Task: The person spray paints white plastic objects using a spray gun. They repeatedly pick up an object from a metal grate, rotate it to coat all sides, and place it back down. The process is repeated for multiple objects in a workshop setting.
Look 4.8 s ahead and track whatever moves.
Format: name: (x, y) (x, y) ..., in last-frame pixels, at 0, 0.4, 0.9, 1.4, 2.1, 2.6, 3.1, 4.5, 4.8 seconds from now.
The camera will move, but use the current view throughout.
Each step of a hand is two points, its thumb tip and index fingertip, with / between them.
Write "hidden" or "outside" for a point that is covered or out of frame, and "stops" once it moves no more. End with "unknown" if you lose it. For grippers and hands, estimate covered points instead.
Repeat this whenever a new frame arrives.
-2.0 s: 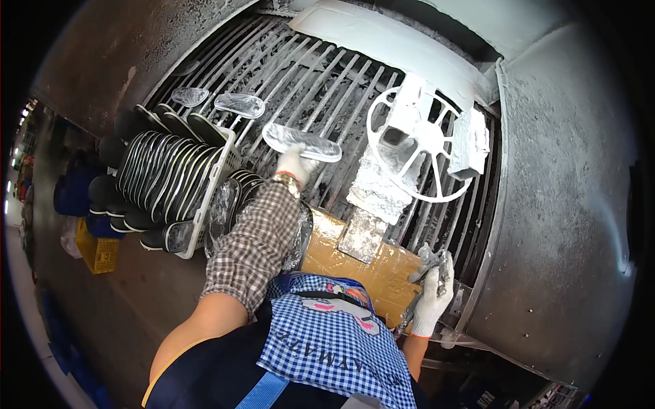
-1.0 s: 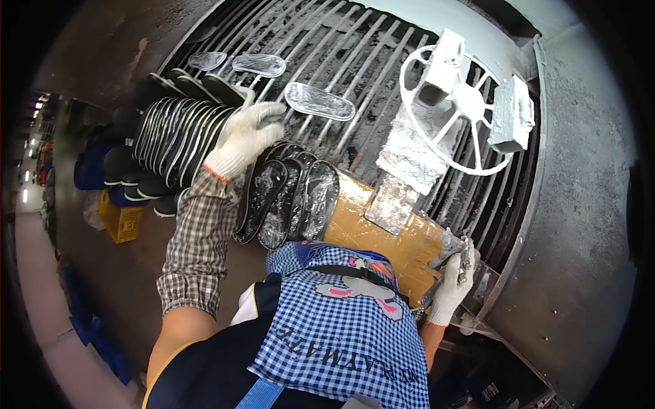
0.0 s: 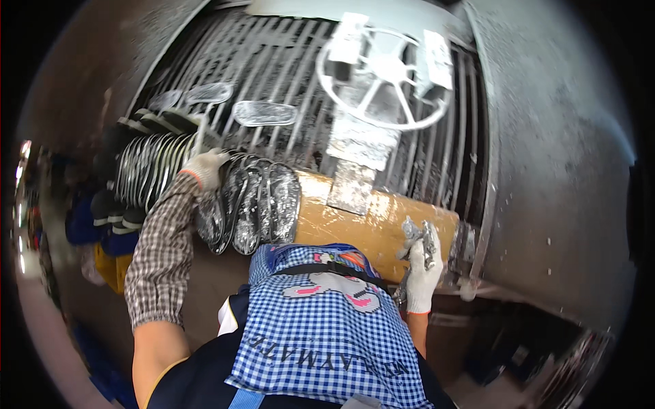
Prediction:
metal spray gun: (420, 240) (444, 306) (429, 365) (419, 346) (426, 311) (431, 274) (433, 274) (453, 229) (426, 138)
film-wrapped shoe sole: (213, 213) (213, 213) (213, 213) (213, 213) (219, 202) (307, 74) (388, 31) (394, 36) (400, 38)
left hand: (213, 180)/(227, 157) (205, 186)/(219, 158) (215, 186)/(225, 159) (216, 185)/(224, 156) (207, 173)/(213, 159) (244, 54)/(260, 47) (332, 5)/(341, 10) (334, 11)/(332, 9) (318, 88)/(311, 81)
right hand: (418, 242)/(427, 225) (440, 307)/(454, 297) (423, 368)/(443, 362) (405, 344)/(436, 336) (418, 316)/(442, 301) (422, 277)/(445, 262) (424, 279)/(443, 264) (445, 235)/(466, 210) (420, 146)/(444, 113)

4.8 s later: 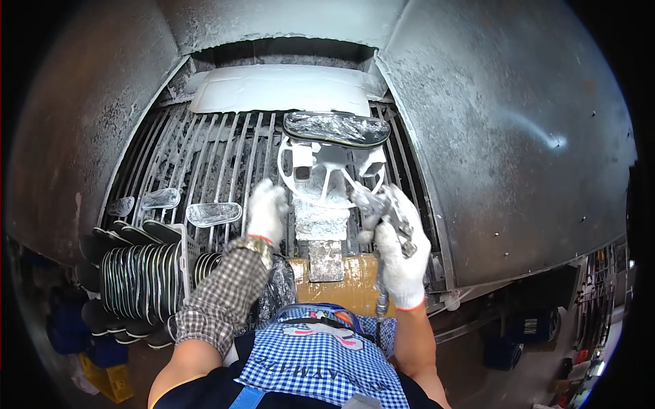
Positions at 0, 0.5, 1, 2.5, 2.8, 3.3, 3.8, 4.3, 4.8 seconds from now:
metal spray gun: (383, 213) (356, 184) (380, 189) (435, 210) (438, 219) (438, 220) (420, 216) (412, 203) (421, 192)
left hand: (282, 187)/(272, 180) (323, 207)/(328, 201) (320, 207)/(326, 201) (279, 189)/(288, 183) (286, 199)/(293, 193) (303, 203)/(314, 196) (274, 190)/(286, 183) (257, 174)/(267, 171) (251, 164)/(261, 162)
right hand: (381, 221)/(390, 189) (348, 193)/(357, 155) (375, 197)/(386, 168) (438, 214)/(444, 190) (440, 226)/(446, 201) (440, 227)/(444, 202) (417, 224)/(425, 196) (404, 206)/(416, 179) (413, 196)/(426, 173)

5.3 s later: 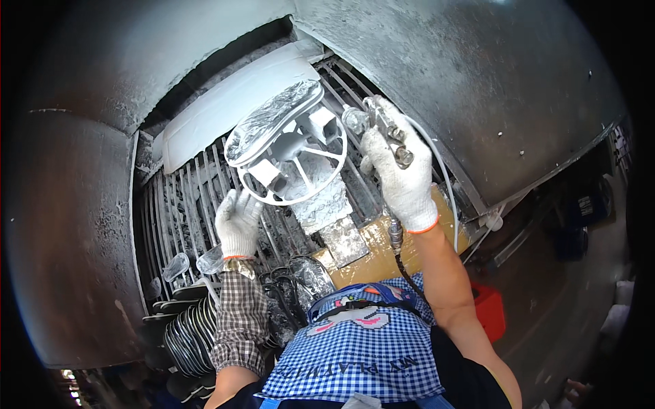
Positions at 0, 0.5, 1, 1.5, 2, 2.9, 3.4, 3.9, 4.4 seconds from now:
metal spray gun: (377, 130) (329, 172) (350, 154) (387, 149) (408, 166) (386, 183) (342, 179) (355, 154) (368, 155)
left hand: (228, 197)/(235, 192) (267, 209)/(278, 193) (269, 208)/(282, 194) (258, 208)/(272, 196) (243, 210)/(253, 201) (245, 209)/(259, 196) (208, 195)/(228, 185) (201, 178)/(219, 168) (254, 195)/(258, 197)
right hand: (368, 136)/(374, 108) (322, 183)/(321, 145) (344, 164)/(348, 127) (385, 154)/(392, 119) (409, 177)/(412, 138) (391, 195)/(387, 153) (342, 194)/(337, 152) (348, 162)/(350, 129) (360, 169)/(368, 130)

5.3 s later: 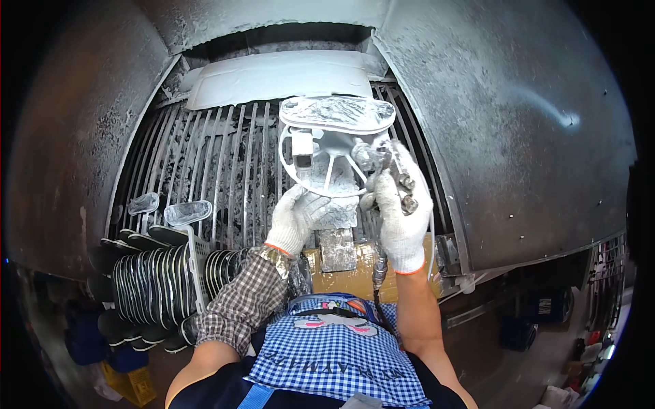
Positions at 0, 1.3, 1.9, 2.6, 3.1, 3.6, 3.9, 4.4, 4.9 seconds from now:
metal spray gun: (384, 169) (391, 270) (388, 269) (389, 272) (387, 272) (388, 273) stops
film-wrapped shoe sole: (337, 113) (335, 113) (231, 172) (244, 183) stops
film-wrapped shoe sole: hidden hidden hidden (247, 296) (247, 296) (249, 288) (307, 232) (337, 107) (341, 109)
left hand: (300, 187)/(313, 181) (361, 132)/(350, 117) (230, 175)/(229, 166) (241, 189)/(247, 194) (257, 266)/(257, 246) (249, 263)/(247, 254) (273, 219)/(279, 195) (291, 93)/(292, 81) (303, 96)/(294, 91)
right hand: (378, 179)/(386, 149) (381, 279)/(395, 252) (381, 279)/(387, 259) (382, 281)/(384, 264) (380, 281)/(383, 263) (381, 280)/(386, 260) (382, 279)/(394, 258) stops

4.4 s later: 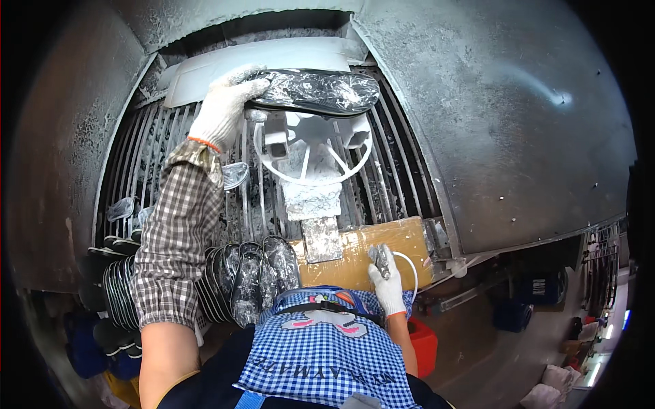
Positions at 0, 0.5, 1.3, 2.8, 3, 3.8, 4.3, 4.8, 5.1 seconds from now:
metal spray gun: (380, 260) (381, 261) (395, 209) (388, 163) (397, 163) (447, 169) (435, 190) (429, 192) (420, 188)
film-wrapped shoe sole: (311, 92) (317, 94) (321, 101) stops
left hand: (262, 81)/(264, 68) (276, 83)/(267, 78) (250, 159)/(246, 151) (301, 194)/(307, 173) (296, 192)/(304, 173) (269, 181)/(279, 169) (296, 192)/(307, 180) (272, 182)/(285, 172) (253, 175)/(267, 165)
right hand: (372, 269)/(382, 247) (373, 268)/(383, 247) (390, 215)/(397, 188) (383, 169)/(390, 139) (393, 169)/(401, 141) (443, 170)/(451, 146) (443, 198)/(444, 166) (437, 196)/(436, 167) (427, 192)/(423, 162)

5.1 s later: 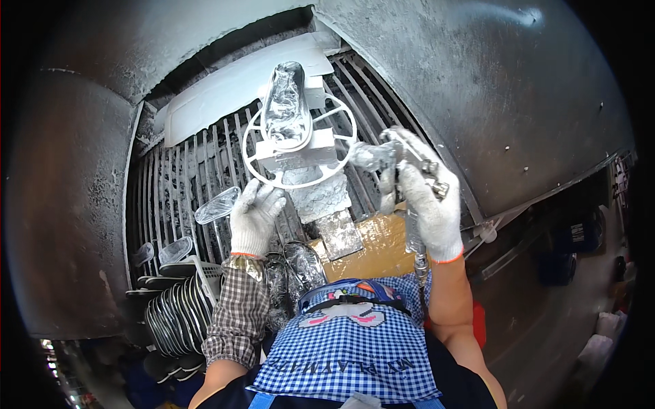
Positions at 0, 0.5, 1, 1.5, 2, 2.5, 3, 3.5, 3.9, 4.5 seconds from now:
metal spray gun: (397, 162) (365, 144) (377, 134) (350, 148) (392, 135) (372, 143) (414, 149) (415, 154) (409, 169) (369, 175)
left hand: (250, 192)/(262, 179) (228, 178)/(237, 171) (217, 167)/(226, 159) (228, 171)/(236, 168) (275, 187)/(293, 179) (262, 188)/(282, 180) (242, 188)/(260, 181) (278, 184)/(298, 176) (251, 187)/(270, 179) (230, 182)/(243, 180)
right hand: (402, 164)/(395, 133) (366, 149)/(361, 120) (371, 144)/(378, 113) (350, 156)/(346, 125) (382, 145)/(394, 114) (369, 152)/(373, 120) (409, 161)/(418, 126) (412, 166)/(420, 132) (414, 181)/(416, 142) (372, 188)/(368, 149)

